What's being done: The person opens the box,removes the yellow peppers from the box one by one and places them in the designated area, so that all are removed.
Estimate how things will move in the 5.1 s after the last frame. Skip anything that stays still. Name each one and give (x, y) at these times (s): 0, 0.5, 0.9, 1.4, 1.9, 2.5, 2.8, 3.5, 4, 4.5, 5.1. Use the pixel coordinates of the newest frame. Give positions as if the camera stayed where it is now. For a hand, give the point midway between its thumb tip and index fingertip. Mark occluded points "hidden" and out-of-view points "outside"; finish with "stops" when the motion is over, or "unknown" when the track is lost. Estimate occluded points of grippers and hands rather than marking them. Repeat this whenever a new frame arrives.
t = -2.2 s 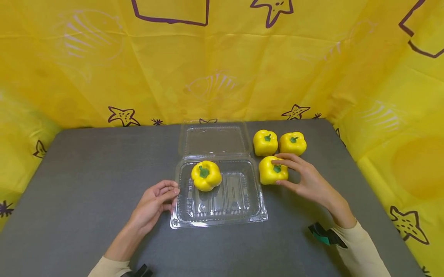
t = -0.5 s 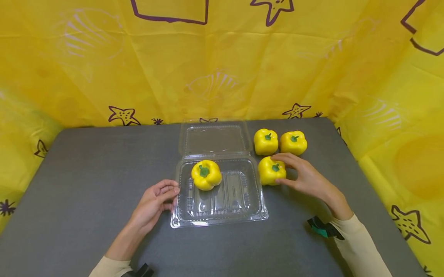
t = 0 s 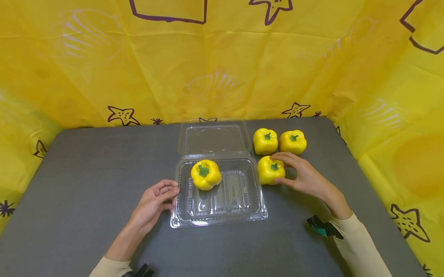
right hand: (272, 171) (273, 171) (273, 170) (273, 170) (271, 166) (257, 170) (247, 171) (232, 169) (223, 165) (216, 162) (206, 167)

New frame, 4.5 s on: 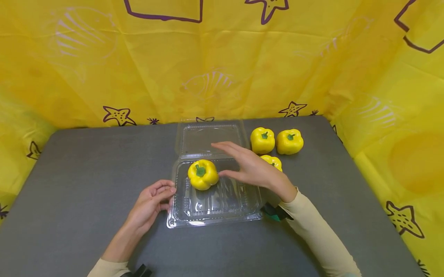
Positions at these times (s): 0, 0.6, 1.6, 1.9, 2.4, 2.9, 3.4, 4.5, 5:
yellow bell pepper: (203, 175) (203, 175) (203, 175) (203, 176) (206, 177) (210, 176) (212, 176) (220, 173) (224, 172)
right hand: (213, 161) (203, 167) unknown

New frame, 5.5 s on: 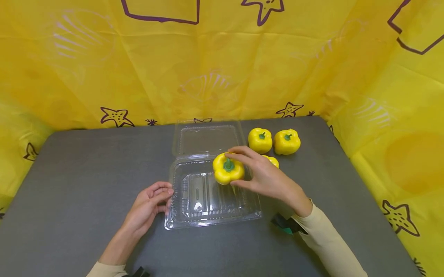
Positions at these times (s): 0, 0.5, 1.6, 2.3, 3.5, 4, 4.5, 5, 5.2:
yellow bell pepper: (228, 168) (232, 167) (245, 160) (253, 158) (275, 154) (281, 155) (289, 156) (299, 156) (301, 156)
right hand: (226, 172) (230, 170) (244, 163) (253, 161) (276, 157) (283, 158) (291, 158) (301, 157) (303, 157)

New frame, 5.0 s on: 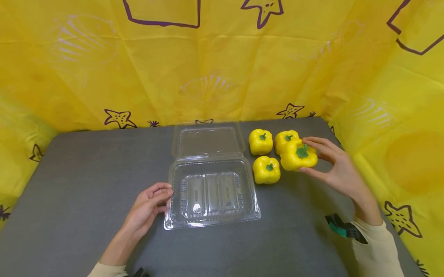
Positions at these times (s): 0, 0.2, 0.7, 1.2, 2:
yellow bell pepper: (298, 156) (301, 156) (299, 159) (296, 167) (294, 169)
right hand: (300, 158) (303, 157) (299, 159) (296, 167) (293, 168)

